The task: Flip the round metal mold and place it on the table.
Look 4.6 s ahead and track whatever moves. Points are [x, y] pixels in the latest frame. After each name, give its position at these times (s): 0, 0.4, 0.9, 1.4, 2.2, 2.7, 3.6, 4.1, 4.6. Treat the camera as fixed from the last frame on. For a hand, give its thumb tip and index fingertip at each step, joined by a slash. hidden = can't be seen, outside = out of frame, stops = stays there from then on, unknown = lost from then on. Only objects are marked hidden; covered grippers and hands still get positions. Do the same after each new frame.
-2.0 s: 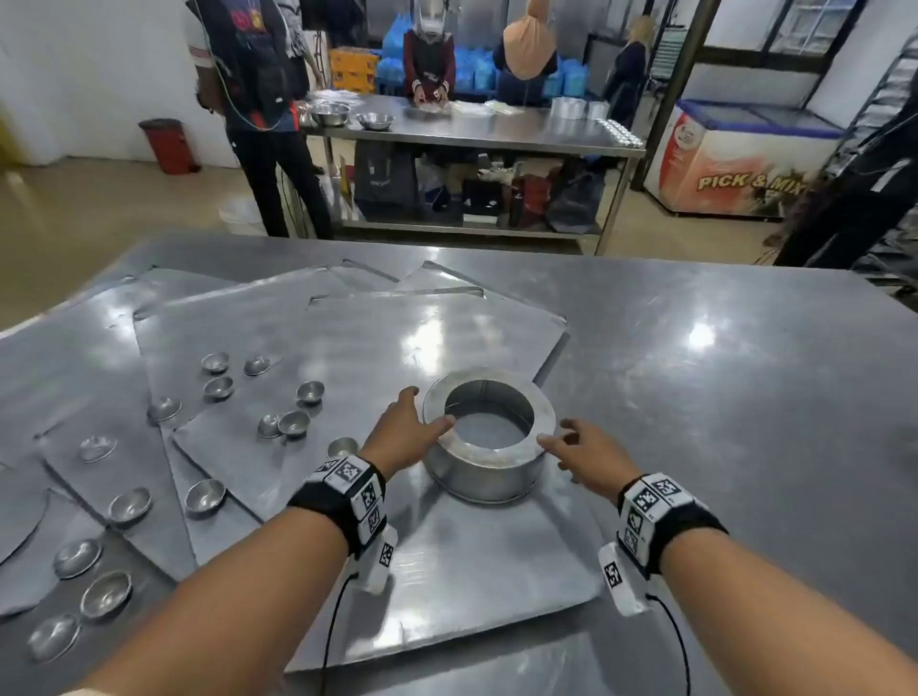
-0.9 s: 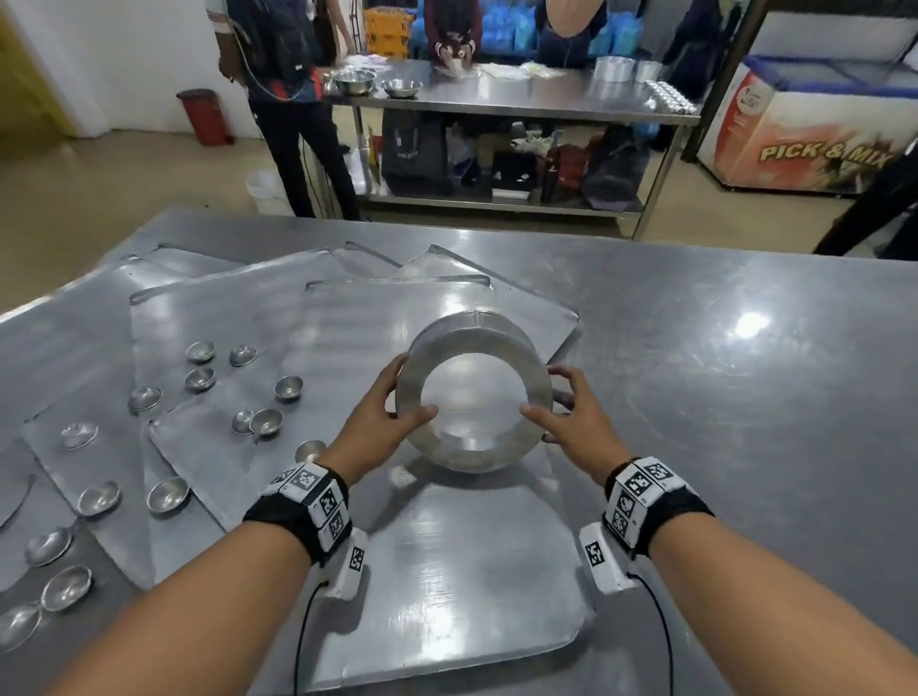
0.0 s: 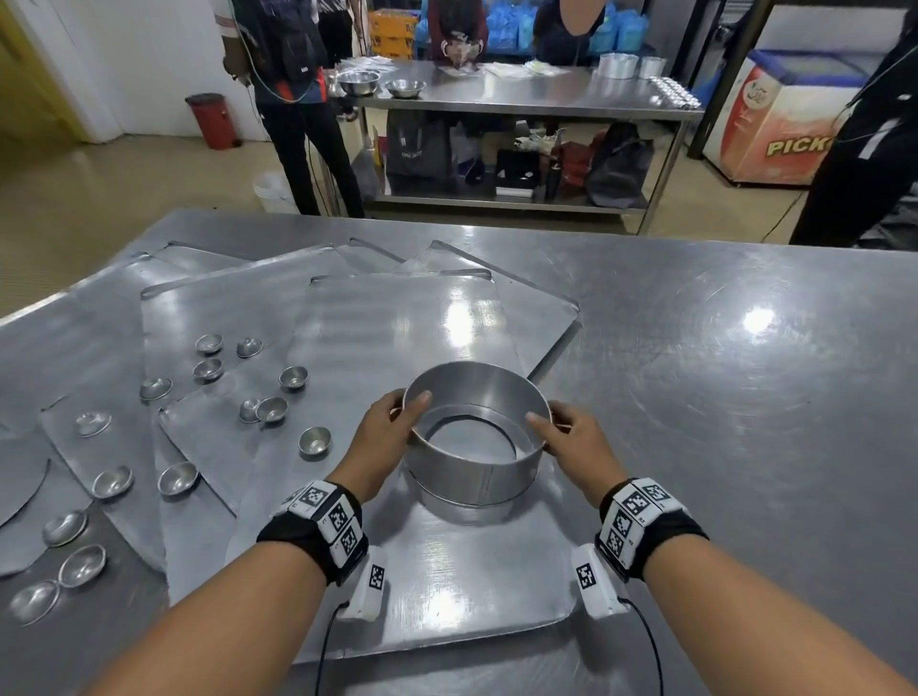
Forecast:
flat round metal disc: [17, 478] [17, 478] [17, 478] [17, 478] [17, 478] outside outside outside outside
left hand: [427, 388]/[425, 391] [422, 448]/[425, 412] [427, 438]/[414, 416] [359, 460]/[352, 457] outside outside outside outside outside
right hand: [527, 412]/[530, 407] [531, 455]/[537, 420] [532, 451]/[536, 417] [459, 400]/[456, 394] [20, 486]/[35, 482] outside/[30, 478] outside/[23, 466] outside [28, 436]/[5, 433]

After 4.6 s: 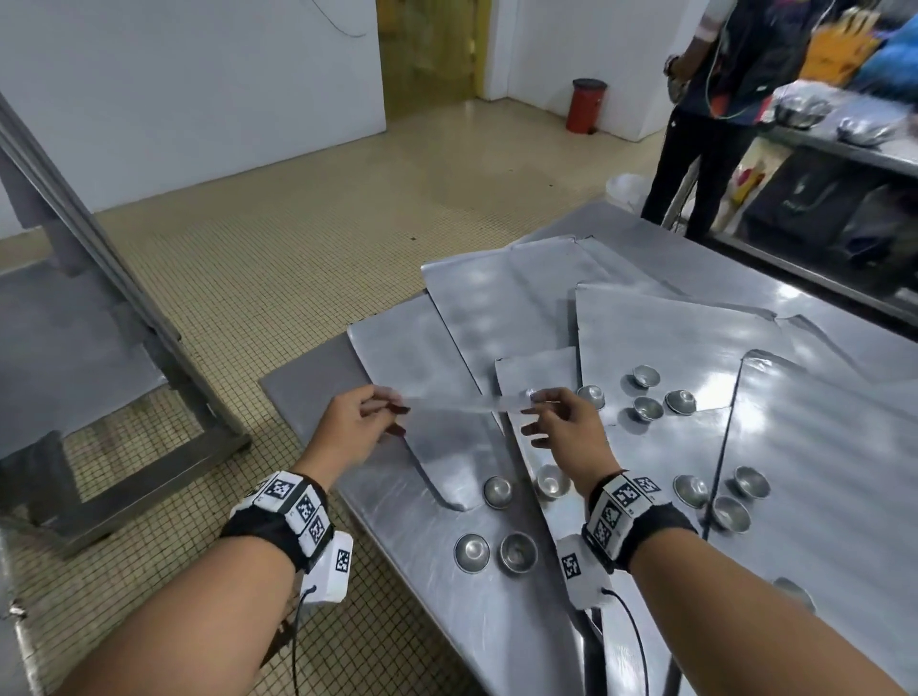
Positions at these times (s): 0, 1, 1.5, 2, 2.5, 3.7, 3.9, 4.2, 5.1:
flat round metal disc: [463, 405] [637, 460] outside outside outside outside outside outside outside
left hand: [392, 410]/[399, 403] [591, 454]/[578, 414] outside outside outside outside outside outside outside
right hand: [543, 416]/[532, 405] [732, 501]/[752, 468] outside outside outside outside outside outside outside

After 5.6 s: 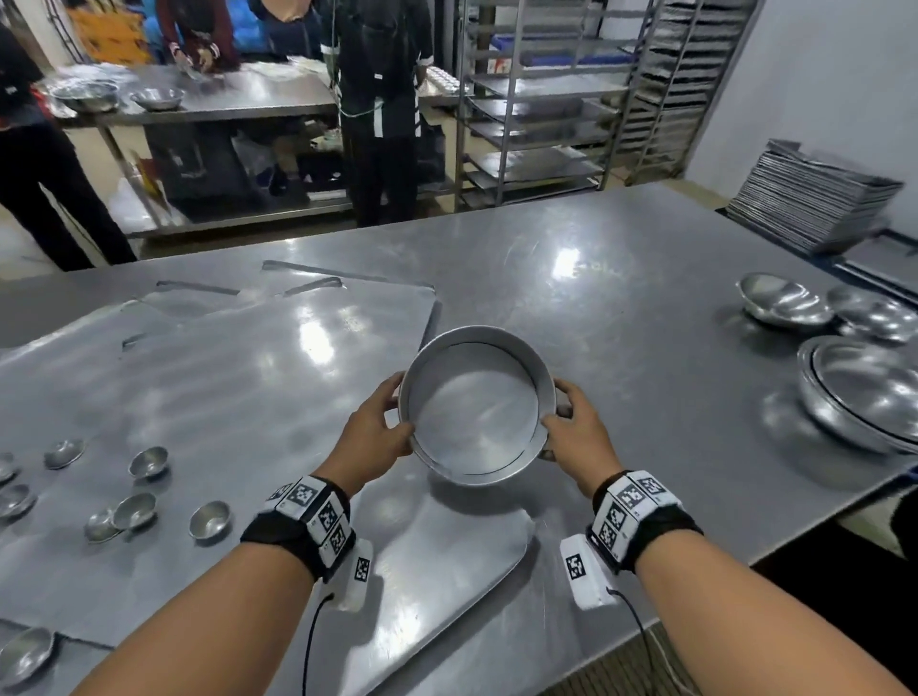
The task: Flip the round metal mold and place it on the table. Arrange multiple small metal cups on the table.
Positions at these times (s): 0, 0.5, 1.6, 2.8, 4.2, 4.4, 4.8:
round metal mold: [478, 405] [509, 392] [525, 379] [534, 318] stops
flat round metal disc: [475, 408] [512, 391] [539, 373] [539, 316] hidden hidden hidden
left hand: [419, 420]/[419, 371] [471, 379]/[464, 346] [515, 374]/[493, 352] [518, 305]/[490, 306] [52, 636]/[4, 633] [54, 654]/outside [58, 650]/[8, 655]
right hand: [545, 415]/[545, 380] [584, 383]/[572, 352] [588, 349]/[580, 336] [585, 297]/[586, 296] [203, 531]/[207, 503] [191, 543]/[187, 503] [199, 534]/[188, 503]

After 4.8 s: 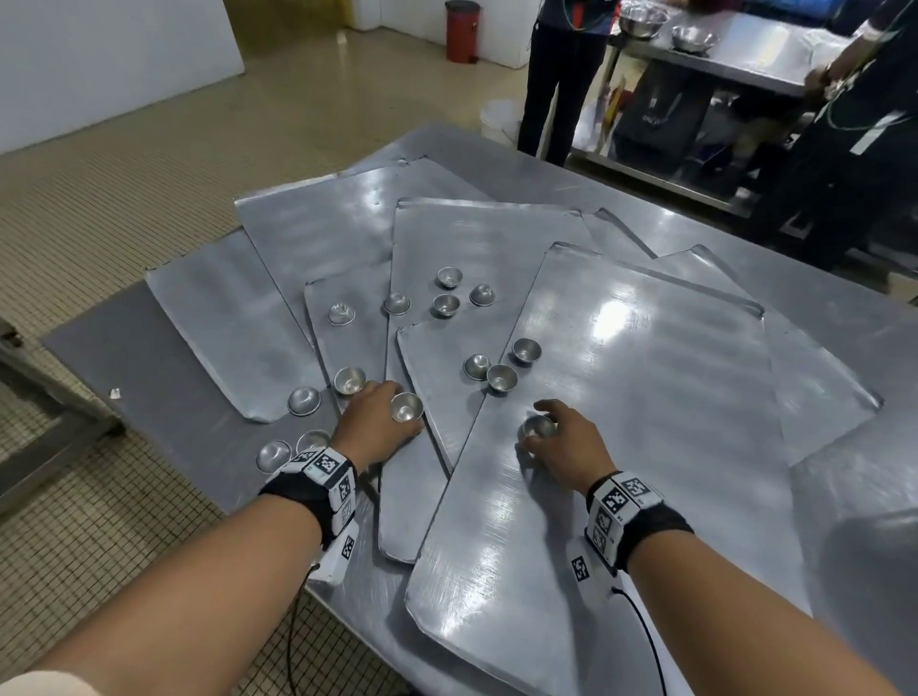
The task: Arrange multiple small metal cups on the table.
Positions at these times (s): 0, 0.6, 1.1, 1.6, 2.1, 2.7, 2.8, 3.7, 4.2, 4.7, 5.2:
small metal cup: [406, 408] [455, 412] [561, 450] [771, 553] outside outside outside outside outside outside outside
small metal cup: [538, 428] [541, 435] [633, 485] [854, 600] outside outside outside outside outside outside outside
left hand: [422, 425]/[402, 399] [470, 427]/[457, 400] [579, 472]/[563, 444] [802, 593]/[770, 545] outside outside outside outside outside outside outside
right hand: [529, 437]/[534, 406] [528, 446]/[540, 415] [615, 495]/[623, 471] [819, 607]/[829, 570] outside outside outside outside outside outside outside

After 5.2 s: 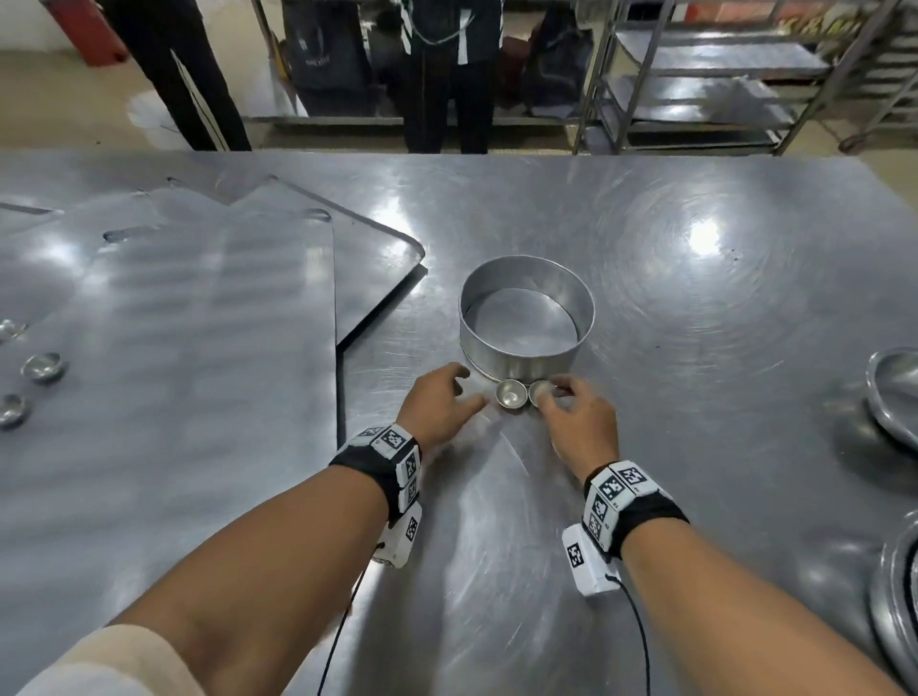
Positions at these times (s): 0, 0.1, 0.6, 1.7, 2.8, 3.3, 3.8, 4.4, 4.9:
small metal cup: outside outside outside outside outside outside outside [93, 421] [418, 451]
small metal cup: outside outside outside outside outside outside outside [210, 399] [489, 447]
left hand: [489, 394]/[469, 373] [465, 387]/[447, 374] [163, 451]/[151, 450] outside outside outside outside [178, 416]/[172, 385] [442, 460]/[433, 419]
right hand: [540, 391]/[548, 384] [506, 384]/[511, 378] [204, 429]/[222, 414] outside outside outside outside [200, 416]/[239, 381] [470, 462]/[488, 426]

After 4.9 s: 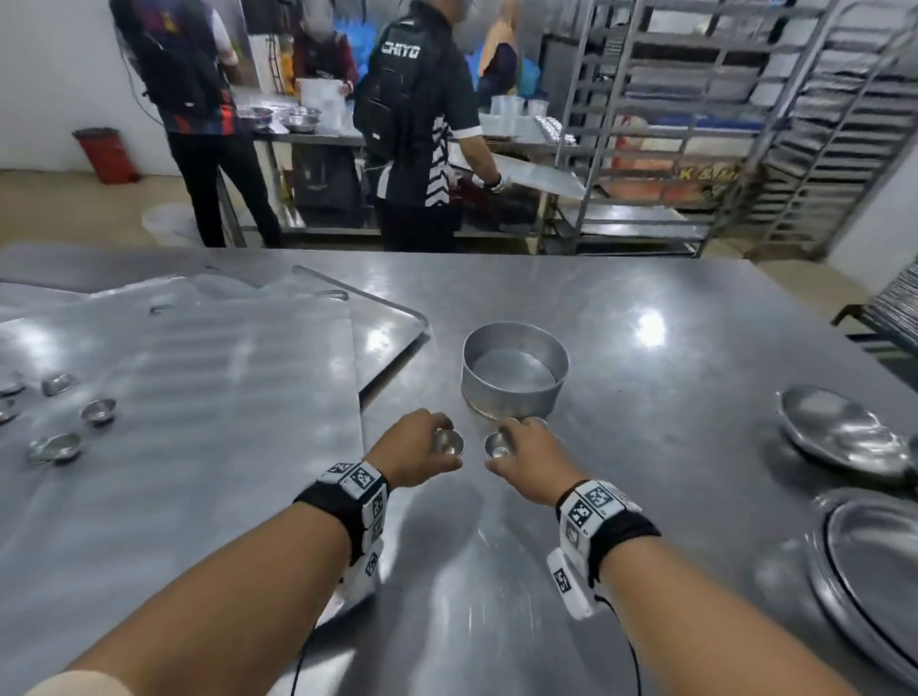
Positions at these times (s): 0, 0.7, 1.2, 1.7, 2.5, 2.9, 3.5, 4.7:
small metal cup: [448, 443] [502, 472] [508, 459] [516, 448] [518, 441] [516, 441] [499, 440] hidden
small metal cup: [499, 445] [545, 478] [544, 466] [545, 453] [544, 442] [545, 440] [526, 442] hidden
left hand: [461, 461]/[450, 434] [505, 492]/[504, 464] [513, 477]/[495, 455] [519, 465]/[507, 448] [522, 457]/[508, 441] [519, 462]/[506, 436] [388, 435]/[379, 428] [64, 451]/[47, 439]
right hand: [484, 461]/[494, 436] [536, 494]/[542, 465] [535, 483]/[549, 447] [536, 474]/[540, 460] [533, 462]/[535, 447] [533, 462]/[537, 438] [389, 430]/[400, 420] [86, 422]/[104, 399]

